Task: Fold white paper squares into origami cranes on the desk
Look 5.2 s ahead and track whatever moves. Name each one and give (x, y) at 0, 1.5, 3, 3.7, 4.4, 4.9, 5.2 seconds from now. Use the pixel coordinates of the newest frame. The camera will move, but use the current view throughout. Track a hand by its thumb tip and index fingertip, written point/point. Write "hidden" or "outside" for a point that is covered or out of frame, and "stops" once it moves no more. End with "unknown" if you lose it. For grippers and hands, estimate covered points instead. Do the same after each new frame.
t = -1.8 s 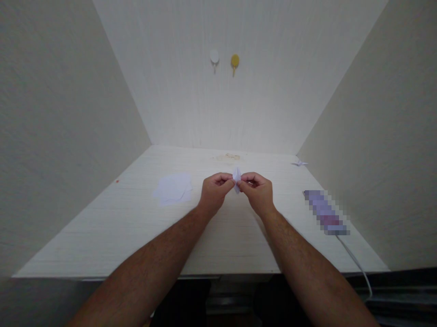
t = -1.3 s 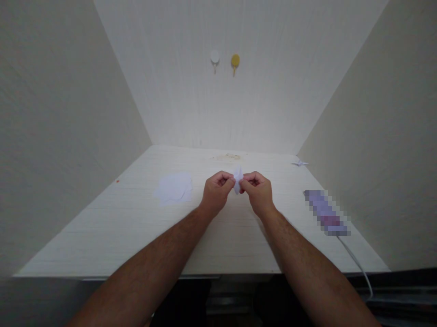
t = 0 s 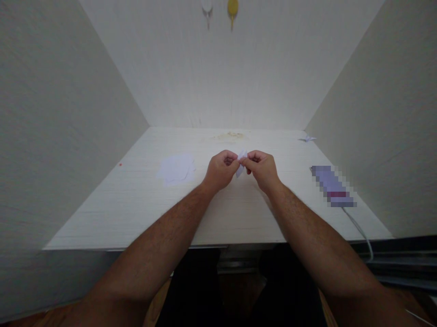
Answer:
partly folded white paper crane: (241, 163) (242, 163) (241, 177) (240, 155) (242, 155) (244, 160) (239, 157)
left hand: (240, 162)/(238, 162) (245, 163)/(240, 166) (247, 174)/(241, 176) (237, 158)/(231, 158) (244, 162)/(238, 165) (245, 167)/(240, 167) (238, 161)/(234, 163)
right hand: (240, 158)/(243, 162) (241, 157)/(243, 160) (239, 161)/(242, 164) (244, 155)/(251, 147) (241, 158)/(249, 148) (241, 158)/(248, 164) (244, 155)/(244, 158)

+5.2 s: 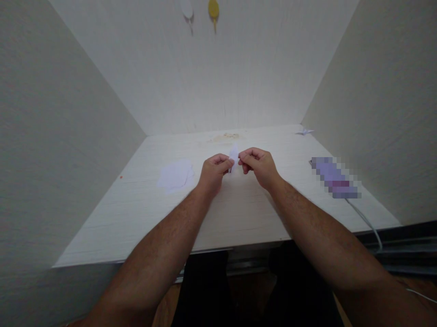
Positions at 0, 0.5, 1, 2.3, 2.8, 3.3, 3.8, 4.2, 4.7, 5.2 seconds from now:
right hand: (239, 155)/(240, 158) (238, 161)/(240, 160) (235, 161)/(240, 160) (240, 164)/(240, 163) (233, 163)/(237, 161) stops

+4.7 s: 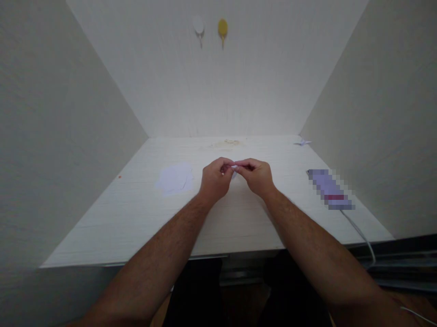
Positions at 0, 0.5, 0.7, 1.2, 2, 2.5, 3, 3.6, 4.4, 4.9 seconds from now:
partly folded white paper crane: (234, 169) (235, 169) (235, 169) (234, 175) (235, 169) (236, 168) (235, 169) (234, 171) (234, 173) (238, 183)
left hand: (233, 168)/(234, 165) (234, 169)/(234, 167) (233, 169)/(233, 169) (232, 170)/(231, 172) (237, 169)/(233, 167) (238, 171)/(236, 164) (239, 171)/(235, 165) (232, 169)/(231, 168) (232, 171)/(231, 168) (237, 180)/(234, 181)
right hand: (234, 167)/(234, 165) (234, 168)/(235, 167) (234, 168)/(236, 169) (234, 171)/(237, 174) (236, 169)/(239, 168) (238, 167)/(240, 169) (234, 169)/(236, 170) (235, 171)/(239, 171) (236, 171)/(237, 168) (237, 179)/(241, 172)

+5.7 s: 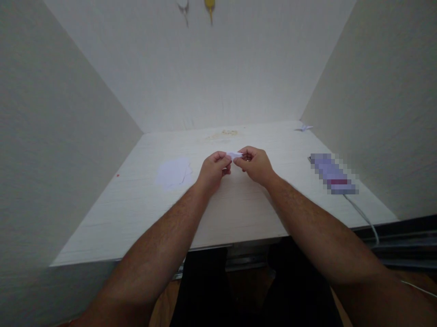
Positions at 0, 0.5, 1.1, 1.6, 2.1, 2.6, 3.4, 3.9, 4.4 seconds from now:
right hand: (234, 160)/(237, 159) (237, 156)/(243, 153) (237, 156)/(236, 154) (238, 157)/(234, 156) (233, 158)/(238, 154) stops

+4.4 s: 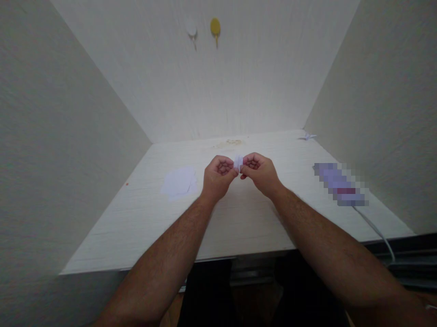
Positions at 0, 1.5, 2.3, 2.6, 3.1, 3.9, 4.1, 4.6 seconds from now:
right hand: (237, 167)/(243, 165) (238, 171)/(241, 171) (244, 164)/(242, 166) (235, 167)/(240, 173) (235, 169)/(238, 172) (238, 168)/(241, 168) (239, 167)/(241, 168) (241, 167)/(240, 164)

